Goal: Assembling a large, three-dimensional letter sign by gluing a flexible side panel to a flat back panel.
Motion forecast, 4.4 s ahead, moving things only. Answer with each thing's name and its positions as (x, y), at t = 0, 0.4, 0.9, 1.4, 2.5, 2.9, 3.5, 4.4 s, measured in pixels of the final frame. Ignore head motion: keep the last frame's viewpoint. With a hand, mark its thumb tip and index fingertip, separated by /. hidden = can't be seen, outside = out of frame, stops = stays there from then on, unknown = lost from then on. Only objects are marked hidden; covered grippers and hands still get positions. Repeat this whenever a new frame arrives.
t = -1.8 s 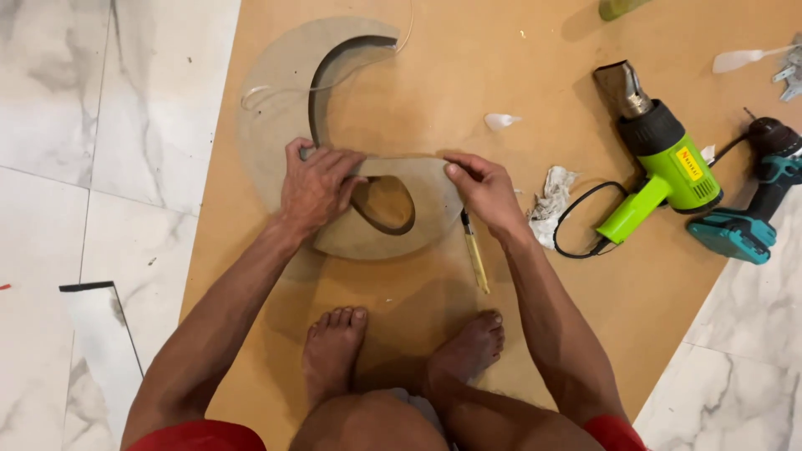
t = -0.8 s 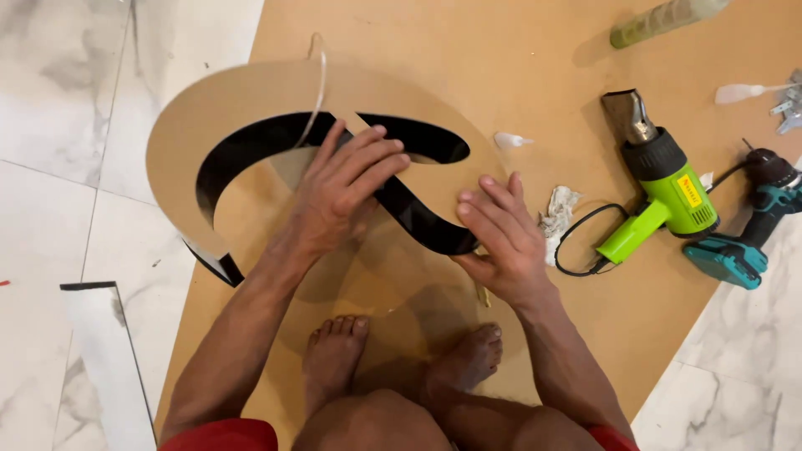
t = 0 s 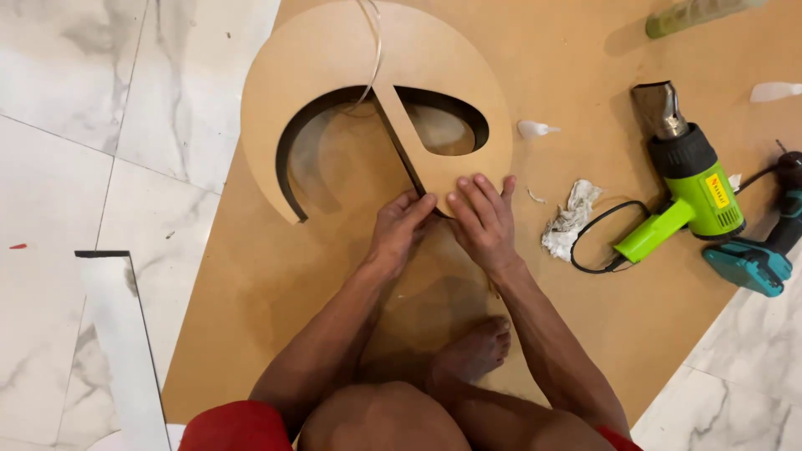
large letter e sign with black sides: (382, 100) (390, 102) (392, 99) (399, 99) stops
small translucent glue bottle: (534, 128) (534, 128) (534, 128) (535, 139) (565, 157) (562, 152) (567, 171) (567, 171)
white glue bottle with orange mark and long nozzle: (773, 91) (773, 91) (773, 91) (773, 91) (773, 91) (773, 91) (773, 91) (644, 277)
left hand: (435, 194)/(435, 192) (454, 181)/(446, 187) (448, 183)/(434, 177) (466, 195)/(484, 167) (476, 220)/(487, 196) (459, 237)/(466, 219) (400, 326)/(406, 279) (386, 340)/(408, 300)
right hand: (445, 211)/(447, 194) (489, 200)/(517, 168) (519, 167)/(542, 148) (522, 147)/(535, 134) (554, 164)/(568, 152) (557, 170)/(588, 144) (665, 103)/(681, 94) (616, 272)/(601, 250)

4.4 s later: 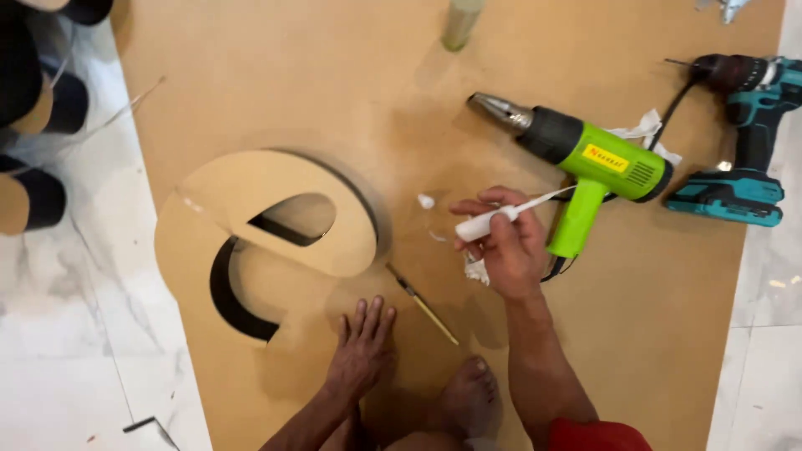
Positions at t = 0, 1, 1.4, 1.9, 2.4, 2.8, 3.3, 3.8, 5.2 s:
large letter e sign with black sides: (259, 238) (295, 168) stops
white glue bottle with orange mark and long nozzle: (484, 223) (468, 205) (475, 201) (468, 213) stops
left hand: (392, 353)/(390, 311) (406, 221)/(398, 177) (393, 209)/(399, 178) (387, 211)/(394, 179) stops
right hand: (497, 217)/(486, 200) (454, 223)/(459, 195) (470, 211)/(465, 201) (465, 221)/(471, 214) (456, 223)/(462, 215) stops

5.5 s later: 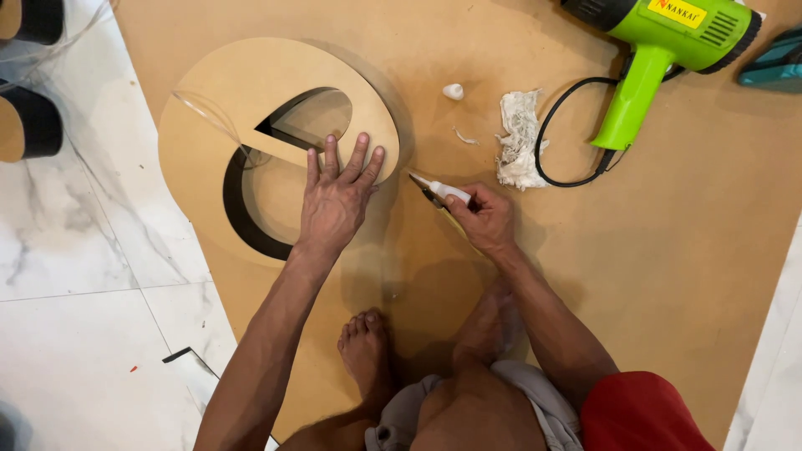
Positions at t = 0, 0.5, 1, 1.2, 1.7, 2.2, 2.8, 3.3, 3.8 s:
large letter e sign with black sides: (273, 147) (274, 147) (273, 147) (273, 146) (272, 146) (272, 145) (274, 146) (269, 136) (237, 143)
white glue bottle with orange mark and long nozzle: (450, 193) (450, 194) (445, 199) (443, 200) (443, 200) (444, 199) (460, 189) (468, 185) (467, 193)
left hand: (376, 188)/(383, 152) (375, 188)/(384, 152) (369, 188)/(383, 154) (368, 189)/(383, 153) (364, 188)/(383, 153) (364, 188)/(383, 153) (363, 185)/(384, 152) (351, 169)/(363, 138) (325, 162)/(321, 129)
right hand: (451, 199)/(455, 193) (450, 199)/(454, 194) (446, 205)/(451, 200) (445, 206)/(449, 202) (444, 206)/(448, 202) (445, 205)/(450, 201) (462, 192)/(466, 189) (471, 187)/(474, 184) (472, 193)/(471, 191)

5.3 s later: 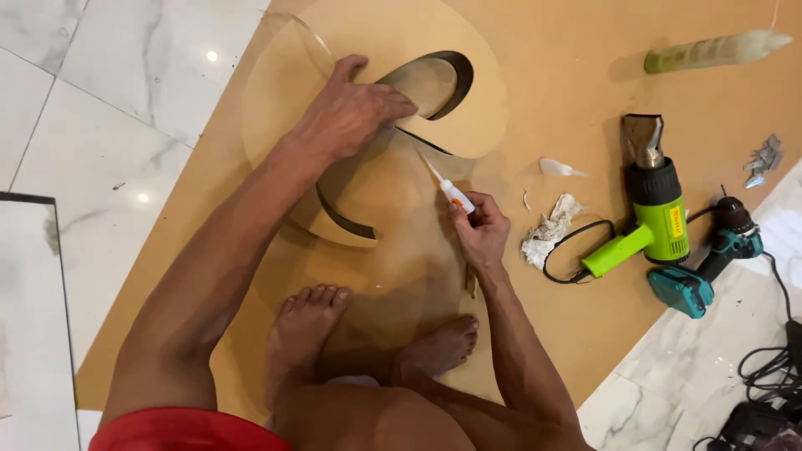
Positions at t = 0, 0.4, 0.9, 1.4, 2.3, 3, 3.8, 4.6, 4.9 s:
large letter e sign with black sides: (373, 115) (378, 121) (378, 120) (379, 121) (380, 119) (383, 118) (390, 114) (384, 112) (382, 113)
white glue bottle with orange mark and long nozzle: (457, 197) (460, 194) (463, 195) (463, 193) (482, 204) (505, 210) (542, 217) (541, 172) (540, 172)
left hand: (384, 111)/(408, 117) (384, 119)/(417, 119) (378, 122)/(418, 118) (381, 121)/(418, 117) (383, 122)/(415, 119) (383, 125)/(418, 114) (417, 166)/(463, 147) stops
right hand: (454, 205)/(459, 200) (458, 202)/(462, 198) (460, 203)/(464, 199) (461, 201)/(463, 200) (480, 211)/(481, 211) (500, 214)/(503, 218) (537, 225)/(539, 216) (526, 173)/(541, 167) (515, 199)/(542, 192)

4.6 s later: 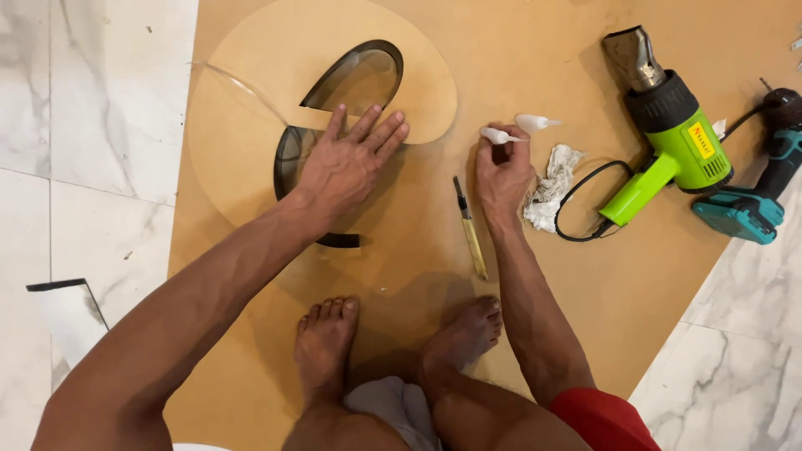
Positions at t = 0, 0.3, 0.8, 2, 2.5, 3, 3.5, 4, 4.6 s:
left hand: (369, 166)/(404, 128) (371, 167)/(405, 128) (365, 165)/(401, 125) (363, 129)/(362, 132) (354, 132)/(360, 134) (356, 131)/(365, 128) (357, 134)/(371, 117) (358, 133)/(373, 116) (354, 131)/(360, 130)
right hand: (486, 139)/(499, 129) (478, 170)/(502, 157) (439, 146)/(418, 137) (434, 134)/(416, 141) (429, 133)/(415, 142) (431, 133)/(415, 141) (430, 131)/(418, 140) (436, 134)/(416, 142) (425, 132)/(416, 142)

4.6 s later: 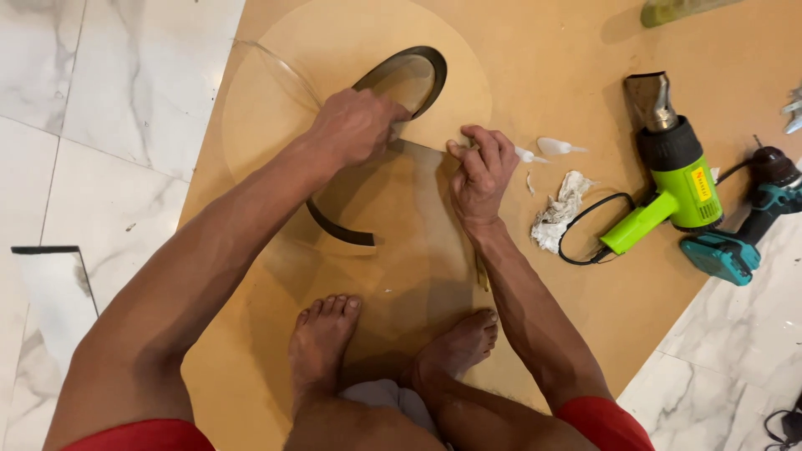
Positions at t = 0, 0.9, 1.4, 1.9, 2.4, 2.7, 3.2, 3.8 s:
left hand: (389, 131)/(393, 132) (370, 136)/(396, 118) (381, 146)/(389, 141) (423, 171)/(407, 176) (417, 141)/(405, 147) (416, 148)/(403, 151) (400, 148)/(390, 151) (397, 148)/(383, 149)
right hand: (458, 143)/(448, 151) (465, 164)/(487, 138) (464, 154)/(449, 166) (457, 156)/(446, 167) (455, 161)/(444, 171) (465, 159)/(456, 169) stops

